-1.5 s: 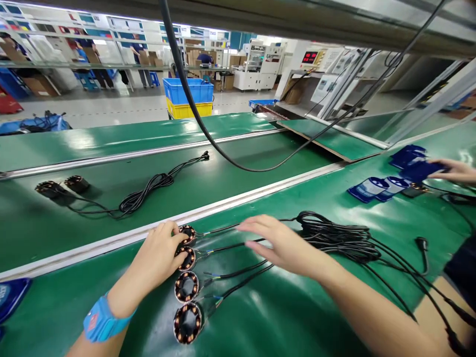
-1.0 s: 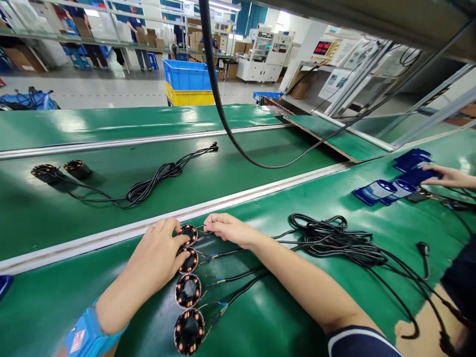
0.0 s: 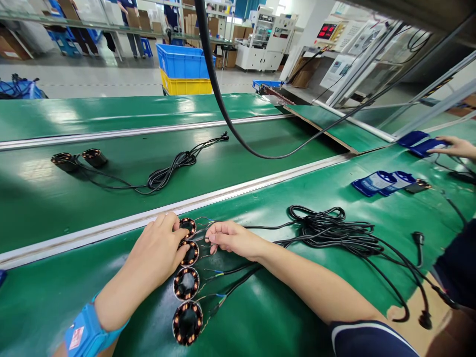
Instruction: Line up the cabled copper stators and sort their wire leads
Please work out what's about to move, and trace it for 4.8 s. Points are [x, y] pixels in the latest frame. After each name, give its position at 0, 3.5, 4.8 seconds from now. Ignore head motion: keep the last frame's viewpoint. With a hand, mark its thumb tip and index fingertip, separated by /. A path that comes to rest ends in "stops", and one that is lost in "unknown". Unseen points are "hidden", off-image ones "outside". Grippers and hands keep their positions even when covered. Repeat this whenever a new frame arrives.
copper stator with black cable: [187, 228] [185, 247] [185, 247]
copper stator with black cable: [188, 253] [185, 275] [185, 275]
left hand: [186, 244]/[187, 239] [162, 283]/[147, 256] [152, 289]/[144, 269]
right hand: [205, 239]/[208, 241] [200, 144]/[199, 143] [218, 146]/[217, 141]

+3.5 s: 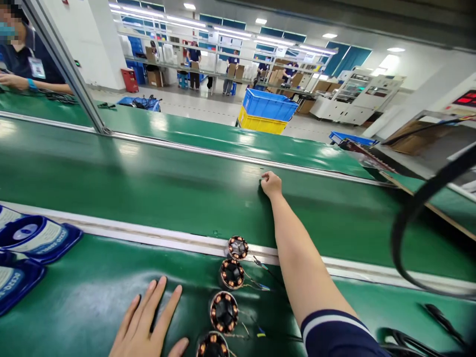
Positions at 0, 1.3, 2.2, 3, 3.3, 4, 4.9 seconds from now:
copper stator with black cable: [231, 273] [231, 273] [231, 273] [229, 274] [232, 275] [241, 291] [240, 277]
left hand: [178, 332]/[180, 289] [170, 339]/[171, 302] unknown
right hand: [263, 179]/[262, 177] [283, 188]/[283, 182] [285, 182]/[284, 182] [230, 282]/[230, 285] [227, 287]/[227, 286] [281, 284]/[265, 280] [278, 271]/[264, 265]

